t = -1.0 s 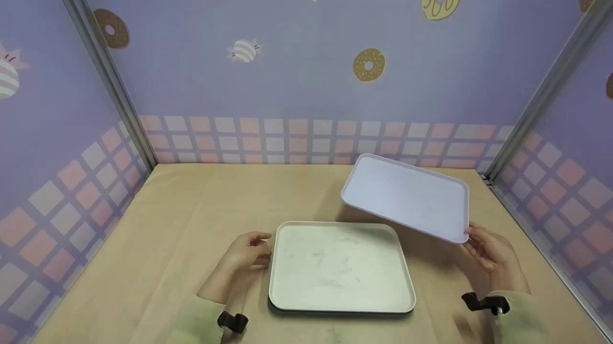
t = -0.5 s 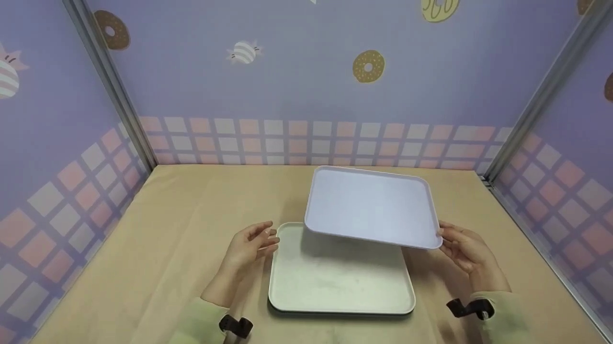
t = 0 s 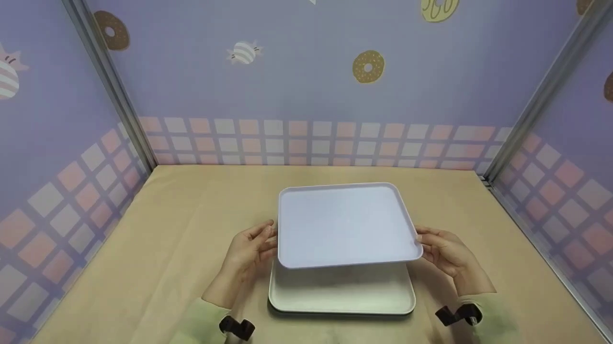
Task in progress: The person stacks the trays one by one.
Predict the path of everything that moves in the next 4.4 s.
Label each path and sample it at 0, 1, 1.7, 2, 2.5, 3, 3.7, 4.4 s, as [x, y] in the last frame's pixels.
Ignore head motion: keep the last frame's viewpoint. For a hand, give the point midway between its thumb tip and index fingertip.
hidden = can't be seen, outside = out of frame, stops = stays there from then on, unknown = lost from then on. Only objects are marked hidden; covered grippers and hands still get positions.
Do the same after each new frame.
light purple tray: [347, 226] [343, 248] [341, 263] stops
left hand: [269, 221] [274, 231] [273, 246] [274, 248] stops
right hand: [410, 230] [403, 241] [400, 257] [400, 260] stops

